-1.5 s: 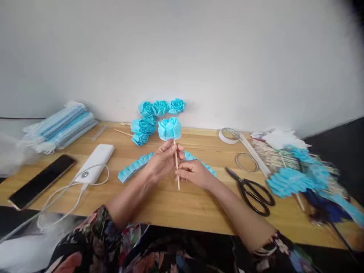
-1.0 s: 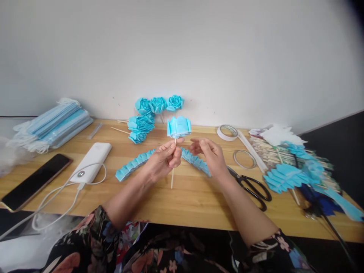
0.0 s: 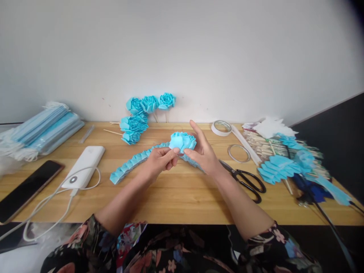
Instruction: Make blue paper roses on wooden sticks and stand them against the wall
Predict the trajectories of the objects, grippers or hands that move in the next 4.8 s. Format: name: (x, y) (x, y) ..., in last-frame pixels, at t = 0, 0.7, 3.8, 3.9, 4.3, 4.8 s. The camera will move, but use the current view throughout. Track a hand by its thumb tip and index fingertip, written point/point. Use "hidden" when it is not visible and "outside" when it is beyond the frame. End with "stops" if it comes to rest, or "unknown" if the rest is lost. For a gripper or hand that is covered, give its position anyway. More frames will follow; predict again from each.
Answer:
blue paper rose on a stick: (183, 142) (185, 142) (165, 127) (165, 129) (181, 147) (187, 139)
left hand: (181, 147)/(175, 164) (181, 152)/(168, 166) (168, 140)/(174, 142) (169, 143)/(174, 149) (180, 154)/(180, 163) (185, 161)/(175, 119)

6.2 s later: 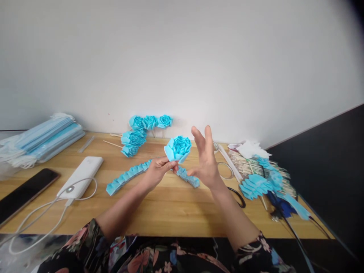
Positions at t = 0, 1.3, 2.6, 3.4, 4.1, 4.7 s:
blue paper rose on a stick: (178, 149) (176, 155) (178, 152) (160, 125) (179, 120) (179, 121)
left hand: (178, 161)/(177, 170) (178, 169)/(178, 176) (163, 155)/(162, 160) (173, 148)/(172, 148) (178, 129)/(178, 133) (177, 131)/(179, 132)
right hand: (187, 177)/(208, 126) (167, 165)/(192, 131) (175, 159)/(184, 131) (191, 147)/(194, 125) (176, 134)/(174, 134) (177, 135)/(175, 136)

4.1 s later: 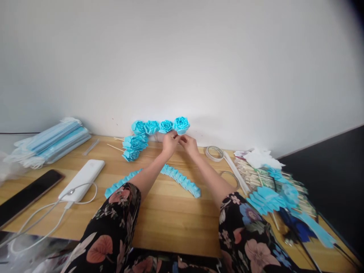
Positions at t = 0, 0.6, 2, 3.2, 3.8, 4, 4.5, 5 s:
left hand: (180, 134)/(180, 139) (180, 136)/(181, 138) (181, 136)/(184, 137) (180, 136)/(182, 139) (181, 136)/(183, 138) (180, 137)/(182, 138) (182, 136)/(182, 137) (177, 148)/(178, 150)
right hand: (178, 140)/(176, 139) (179, 140)/(177, 141) (182, 141)/(179, 140) (179, 124)/(176, 119) (193, 130)/(191, 120) (193, 133)/(189, 122) (195, 132)/(191, 122) (189, 144)/(192, 147)

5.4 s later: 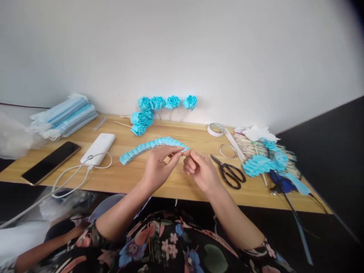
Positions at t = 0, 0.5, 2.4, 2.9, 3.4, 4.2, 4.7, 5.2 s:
left hand: (180, 153)/(184, 152) (168, 160)/(173, 161) unknown
right hand: (191, 150)/(183, 155) (178, 161)/(169, 162) unknown

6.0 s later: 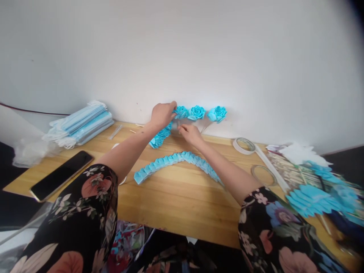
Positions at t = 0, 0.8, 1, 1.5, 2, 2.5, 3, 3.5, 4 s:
left hand: (174, 113)/(174, 109) (177, 111)/(175, 105) (178, 110)/(176, 104) (177, 109)/(177, 103) (177, 108)/(177, 103) (175, 112)/(178, 103) (169, 102)/(171, 97) (169, 109)/(169, 104) (182, 113)/(177, 103)
right hand: (178, 127)/(178, 134) (177, 114)/(173, 127) (178, 113)/(173, 126) (178, 112)/(174, 127) (178, 112)/(174, 127) (175, 138)/(175, 147) (188, 170)/(189, 180) (191, 184)/(195, 195) (183, 185)/(183, 194)

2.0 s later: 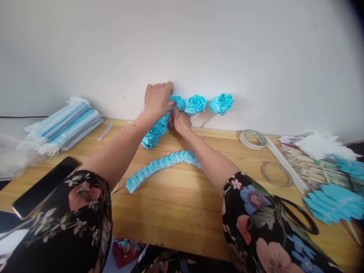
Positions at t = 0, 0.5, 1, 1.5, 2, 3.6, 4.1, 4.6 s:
left hand: (172, 99)/(172, 94) (170, 105)/(172, 93) (160, 93)/(162, 86) (161, 102)/(161, 96) (178, 105)/(171, 93) unknown
right hand: (174, 105)/(170, 122) (171, 137)/(172, 146) (186, 176)/(189, 187) (191, 192)/(196, 204) (182, 192)/(182, 201) (182, 195)/(177, 197) stops

